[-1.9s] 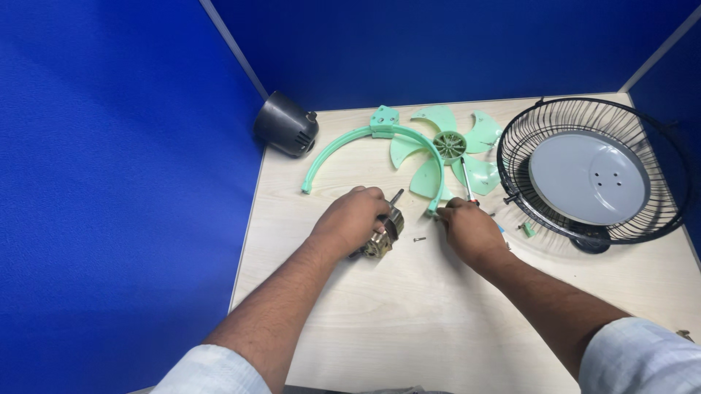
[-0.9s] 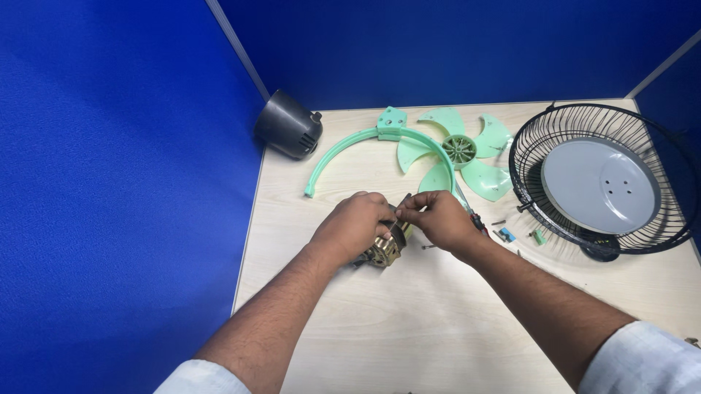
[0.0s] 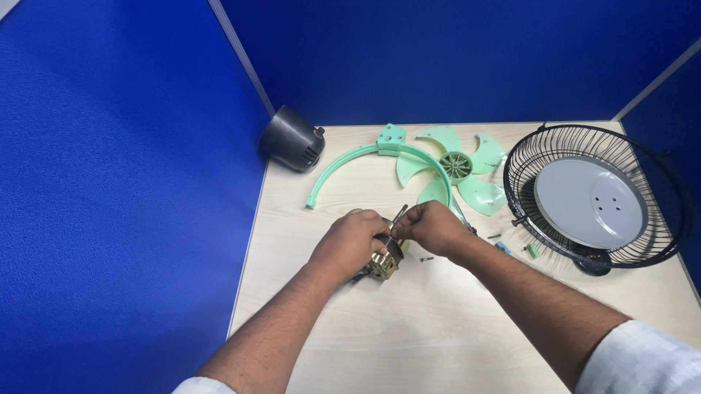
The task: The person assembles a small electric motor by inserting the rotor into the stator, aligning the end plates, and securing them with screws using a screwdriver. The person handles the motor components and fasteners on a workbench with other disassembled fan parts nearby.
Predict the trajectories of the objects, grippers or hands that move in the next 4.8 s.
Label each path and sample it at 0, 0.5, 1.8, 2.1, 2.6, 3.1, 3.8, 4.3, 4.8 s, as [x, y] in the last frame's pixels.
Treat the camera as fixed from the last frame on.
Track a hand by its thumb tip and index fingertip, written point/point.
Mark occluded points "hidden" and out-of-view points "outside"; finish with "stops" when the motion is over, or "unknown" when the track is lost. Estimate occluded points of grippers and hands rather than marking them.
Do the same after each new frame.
metal electric motor: [384, 256] [384, 256] [384, 255] [386, 255] [381, 253] [371, 250] stops
red and black screwdriver: [469, 228] [469, 228] [469, 228] [469, 228] [469, 228] [465, 234] [489, 251] [434, 276] [429, 275]
left hand: [386, 251]/[387, 235] [387, 251]/[388, 235] [384, 253]/[371, 239] [387, 254]/[376, 236] [383, 257]/[379, 230] [373, 250]/[361, 217] [375, 240]/[363, 229] [370, 235]/[357, 227] [369, 237]/[356, 228]
right hand: [396, 235]/[398, 235] [396, 232]/[398, 236] [394, 229]/[403, 232] [391, 223]/[405, 232] [393, 215]/[403, 231] [466, 254]/[472, 233] [491, 258]/[482, 250] [432, 288]/[428, 277] [430, 291]/[424, 273]

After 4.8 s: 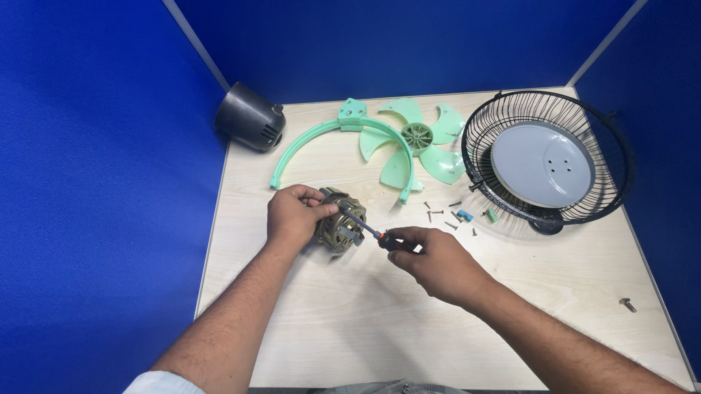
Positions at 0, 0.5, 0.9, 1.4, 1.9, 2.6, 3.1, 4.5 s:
red and black screwdriver: [389, 242] [390, 243] [390, 246] [391, 245] [391, 249] [390, 250] [383, 260] [379, 265]
right hand: [391, 258]/[387, 241] [394, 261]/[394, 241] [394, 273]/[405, 249] [407, 244]/[400, 259] [405, 254]/[404, 269] [398, 256]/[402, 267] [382, 283]/[398, 273] [388, 297]/[399, 285]

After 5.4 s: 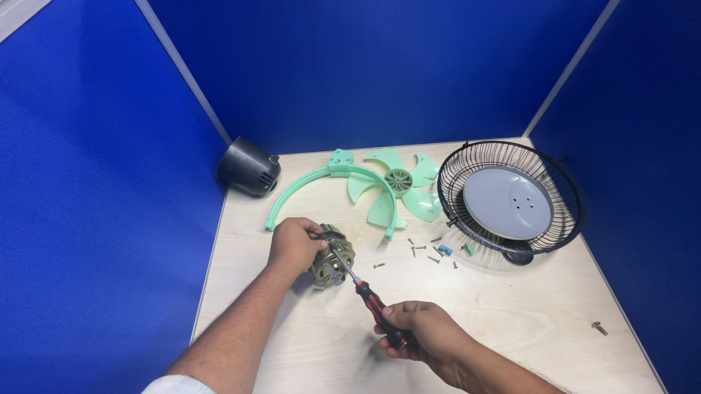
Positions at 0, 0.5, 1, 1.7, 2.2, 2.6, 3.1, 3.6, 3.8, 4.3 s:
red and black screwdriver: [366, 293] [375, 286] [371, 279] [370, 283] stops
right hand: [388, 310]/[383, 321] [386, 311]/[390, 310] [391, 299]/[381, 304] [387, 306]/[382, 302] [386, 308]/[383, 307] [403, 293]/[391, 313] [398, 293]/[392, 311] [394, 290]/[385, 298] [399, 281]/[383, 296] [390, 285]/[375, 295]

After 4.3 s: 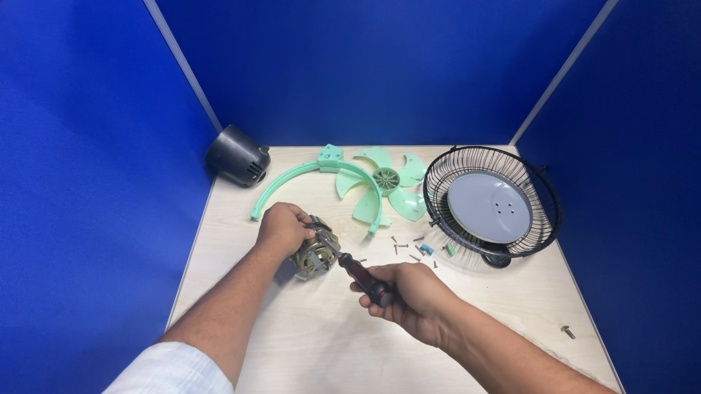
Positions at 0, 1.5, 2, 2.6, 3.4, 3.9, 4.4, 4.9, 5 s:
red and black screwdriver: [353, 267] [346, 246] [356, 255] [356, 260] [357, 261] [357, 262] [357, 267] stops
right hand: [372, 269]/[358, 278] [355, 267]/[376, 233] [370, 269]/[384, 272] [369, 275]/[383, 277] [371, 276]/[381, 279] [375, 275]/[372, 279] [376, 282]/[377, 304] [361, 292]/[370, 291] [366, 283]/[372, 285]

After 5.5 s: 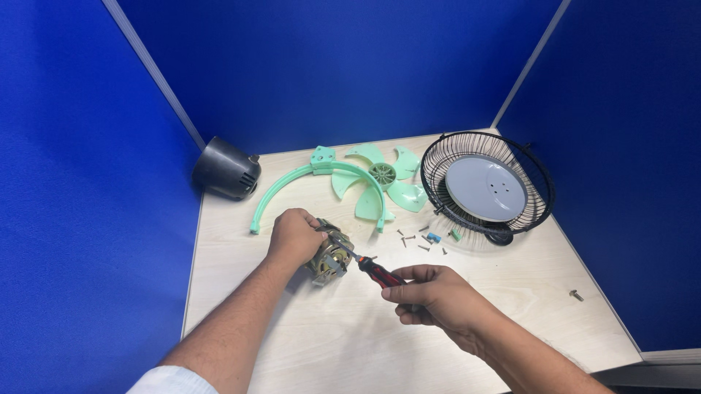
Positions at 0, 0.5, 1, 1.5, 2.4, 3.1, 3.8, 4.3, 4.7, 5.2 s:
right hand: [386, 292]/[388, 284] [386, 283]/[377, 287] [406, 283]/[387, 291] [395, 286]/[388, 294] [392, 278]/[388, 292] [385, 292]/[382, 295] [381, 303]/[378, 300] [393, 281]/[388, 301] [392, 283]/[388, 298] [390, 295]/[393, 293]

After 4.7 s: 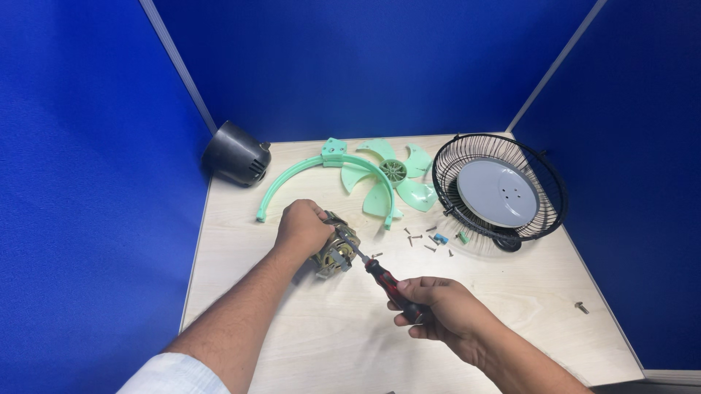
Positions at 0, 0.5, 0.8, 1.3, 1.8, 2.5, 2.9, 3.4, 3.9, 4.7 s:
right hand: [400, 280]/[395, 294] [397, 291]/[400, 290] [403, 280]/[395, 295] [414, 279]/[396, 291] [407, 272]/[400, 290] [408, 281]/[393, 298] [395, 291]/[392, 290] [396, 286]/[396, 291] [411, 277]/[400, 298] [390, 293]/[392, 300]

